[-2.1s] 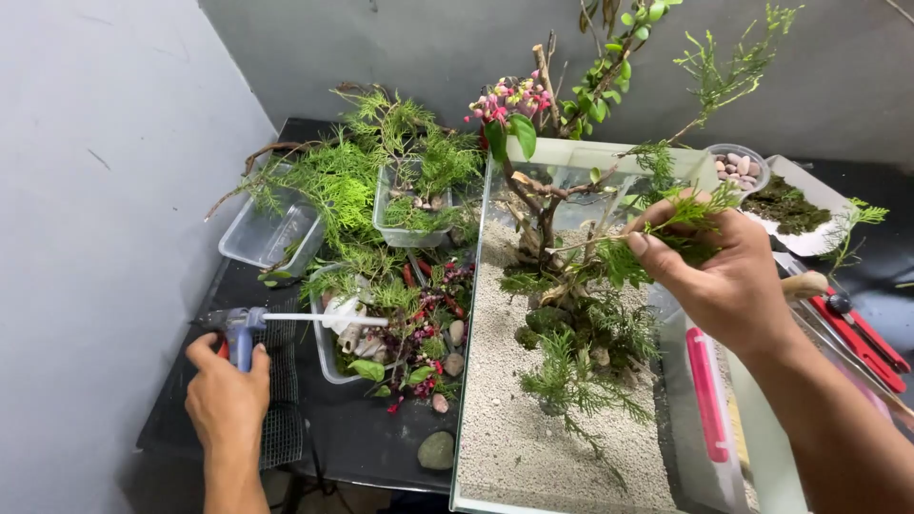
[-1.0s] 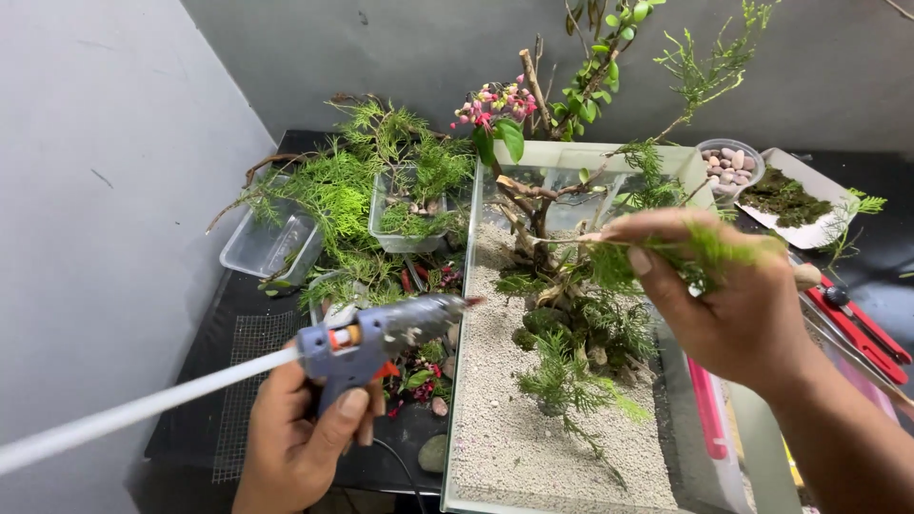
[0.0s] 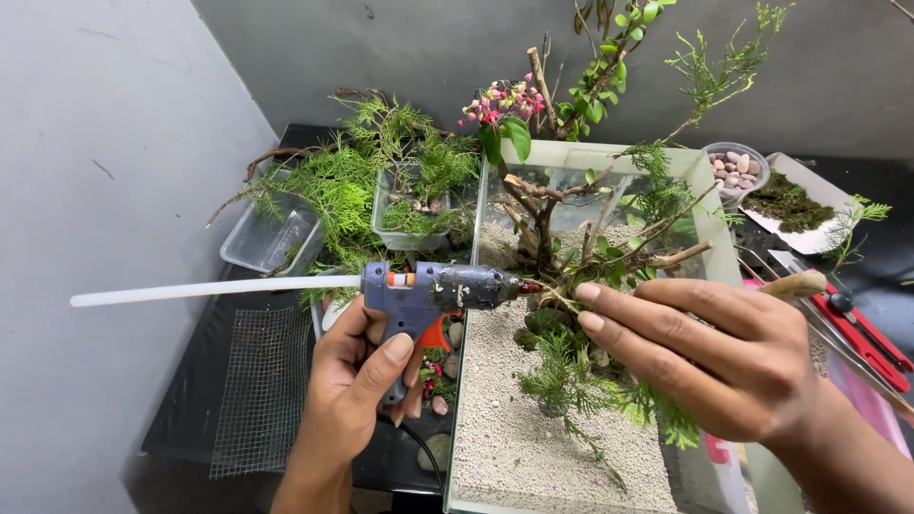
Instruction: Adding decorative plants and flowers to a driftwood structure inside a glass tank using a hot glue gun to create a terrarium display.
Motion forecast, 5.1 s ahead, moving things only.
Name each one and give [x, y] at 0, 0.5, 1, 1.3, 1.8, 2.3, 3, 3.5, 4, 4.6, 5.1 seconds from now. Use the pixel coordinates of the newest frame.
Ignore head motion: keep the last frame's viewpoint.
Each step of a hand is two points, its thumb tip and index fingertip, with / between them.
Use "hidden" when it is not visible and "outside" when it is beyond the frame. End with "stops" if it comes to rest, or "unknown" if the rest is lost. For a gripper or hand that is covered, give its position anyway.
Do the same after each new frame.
green conifer sprig: [637, 371] [634, 375] [630, 374] [626, 374] [637, 373] [650, 350] [653, 343] [662, 325] [663, 327] [663, 322] [663, 318]
right hand: [625, 346]/[592, 318] [616, 349]/[584, 321] [600, 352]/[578, 327] [607, 353]/[575, 329] [618, 364]/[576, 327] [634, 345]/[602, 298] [628, 326]/[599, 309] [623, 303]/[605, 302] stops

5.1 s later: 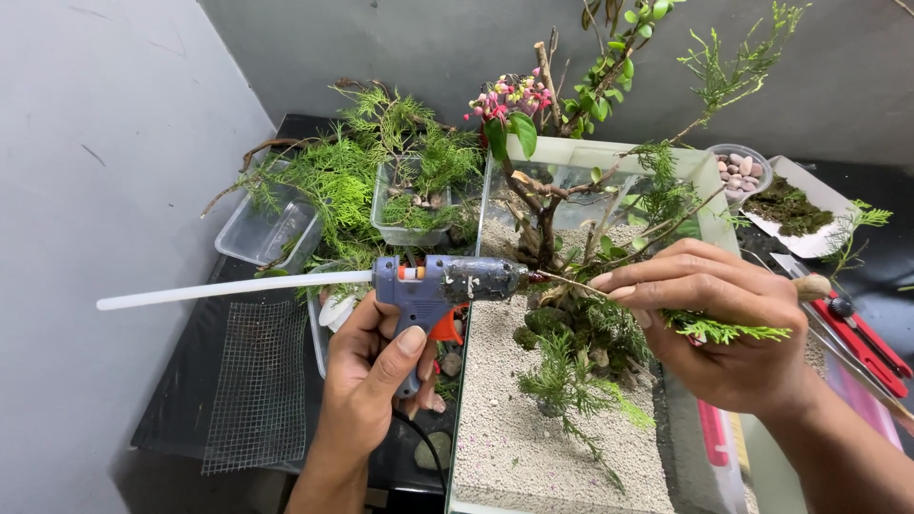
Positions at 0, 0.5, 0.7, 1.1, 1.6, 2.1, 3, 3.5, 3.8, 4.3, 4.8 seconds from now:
green conifer sprig: [677, 320] [677, 316] [677, 315] [678, 308] [679, 286] [679, 274] [674, 285] [675, 282] [676, 278] stops
right hand: [634, 304]/[619, 304] [637, 303]/[623, 300] [633, 304]/[621, 299] [631, 300]/[622, 299] [643, 294]/[626, 285] [642, 276]/[623, 267] [639, 290]/[620, 278] [638, 284]/[621, 277] [641, 285]/[620, 274] [641, 277]/[619, 267] [641, 277]/[625, 269]

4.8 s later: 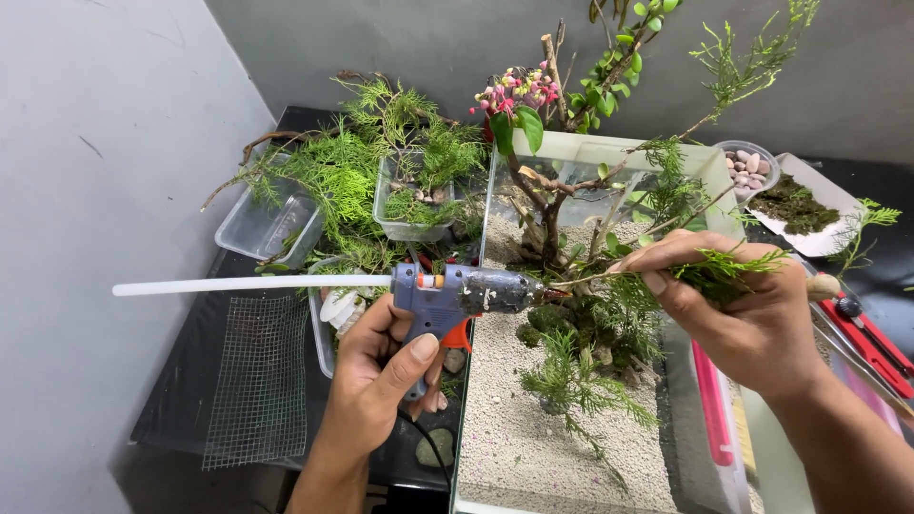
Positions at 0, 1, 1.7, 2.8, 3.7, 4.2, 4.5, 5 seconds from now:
blue hot glue gun: [448, 294] [441, 295] [444, 295] [456, 312] [481, 345] [467, 298] [479, 279] [466, 283]
green conifer sprig: [687, 271] [685, 275] [687, 276] [686, 271] [674, 270] [766, 289] [567, 408] [420, 397]
left hand: [429, 342]/[443, 324] [438, 345]/[449, 297] [441, 344]/[449, 305] [447, 364]/[443, 323] [476, 388]/[453, 355] [467, 352]/[438, 299] [470, 335]/[442, 295] [454, 321]/[432, 305]
right hand: [650, 277]/[634, 268] [652, 283]/[629, 275] [653, 281]/[631, 278] [650, 275]/[631, 268] [642, 278]/[623, 270] [740, 234]/[718, 220] [486, 384]/[481, 360] [413, 490]/[388, 423]

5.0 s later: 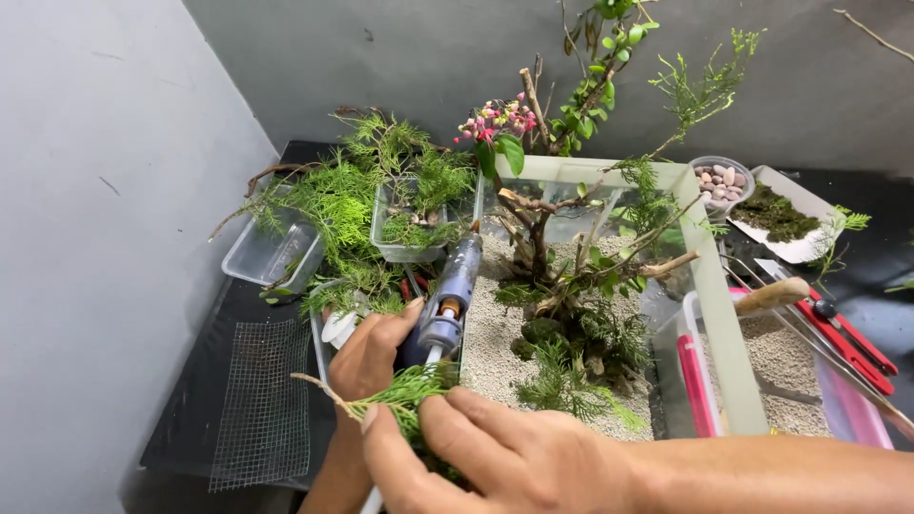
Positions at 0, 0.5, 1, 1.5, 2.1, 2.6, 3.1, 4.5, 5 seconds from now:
blue hot glue gun: [451, 297] [456, 304] [447, 289] [413, 309] [412, 315] [414, 302] [436, 301] [442, 307] [441, 307]
green conifer sprig: [403, 395] [401, 384] [442, 328] [721, 226] [663, 267] [660, 291] [639, 315] [636, 310] [634, 310]
left hand: [442, 332]/[421, 318] [437, 393]/[425, 373] [415, 357]/[408, 330] [405, 353]/[400, 327] [447, 340]/[410, 374] [443, 333]/[414, 349] [455, 344]/[445, 340] [446, 353]/[444, 358] [443, 354]/[445, 361]
right hand: [396, 476]/[375, 419] [386, 457]/[376, 408] [402, 469]/[431, 388] [681, 239]/[679, 215] [647, 280]/[627, 273] [651, 311]/[626, 300] [648, 327]/[632, 331] [646, 323]/[628, 323] [644, 321]/[626, 323]

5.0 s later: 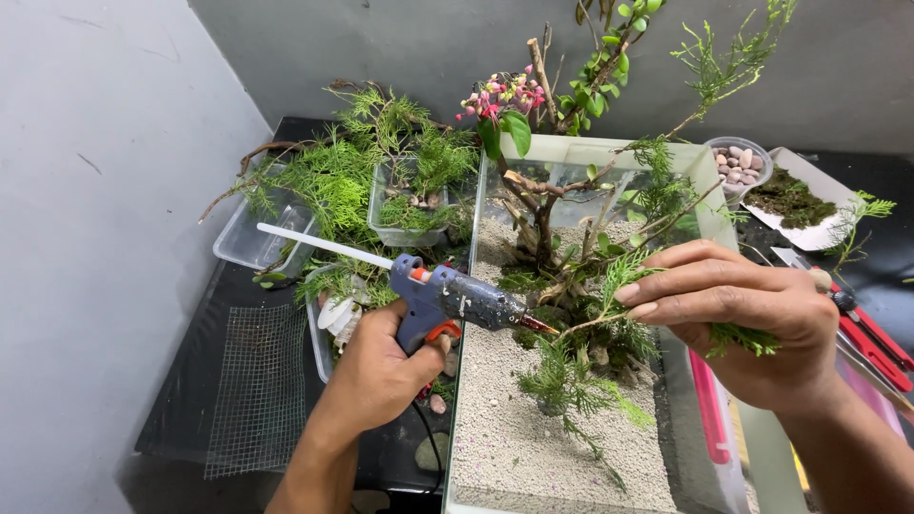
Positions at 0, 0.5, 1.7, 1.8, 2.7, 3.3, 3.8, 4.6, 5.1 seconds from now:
blue hot glue gun: [441, 296] [440, 296] [439, 298] [439, 298] [247, 266] [228, 317] [246, 341] stops
green conifer sprig: [650, 303] [651, 303] [651, 300] [651, 298] [716, 227] [707, 225] [703, 225] [698, 133] [580, 109]
left hand: [443, 345]/[445, 352] [441, 339]/[444, 346] [440, 341]/[436, 353] [438, 344]/[438, 353] [258, 314]/[240, 294] [243, 364]/[217, 345] [258, 381]/[229, 361] [256, 348]/[218, 332] [439, 192]/[417, 161]
right hand: [661, 316]/[641, 317] [660, 315]/[641, 316] [661, 308]/[645, 311] [659, 306]/[643, 311] [703, 216]/[699, 213] [700, 214]/[694, 212] [690, 214]/[686, 211] [653, 135]/[655, 112] [570, 131]/[567, 113]

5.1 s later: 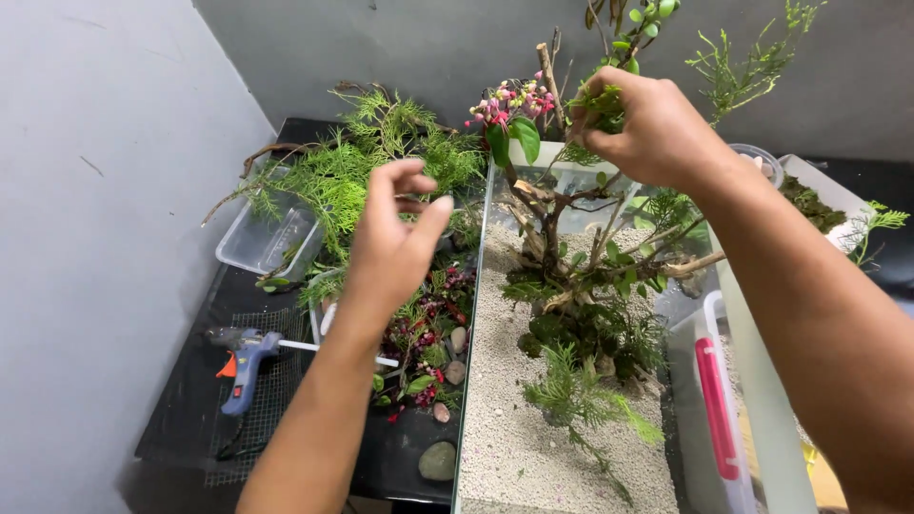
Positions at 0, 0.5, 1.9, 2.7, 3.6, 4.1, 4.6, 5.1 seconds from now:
green conifer sprig: [591, 117] [573, 114] [568, 136] [568, 138] [572, 133] [581, 126] stops
left hand: [447, 201]/[425, 169] [502, 193]/[463, 145] [482, 196]/[494, 189] [480, 195]/[487, 187] [475, 191]/[483, 171] [478, 193]/[485, 180] [484, 193]/[486, 178] [514, 182]/[488, 180]
right hand: [581, 139]/[578, 121] [564, 144]/[562, 124] [552, 151]/[556, 119] [554, 151]/[554, 121] [559, 148]/[551, 117] [562, 133]/[564, 109] stops

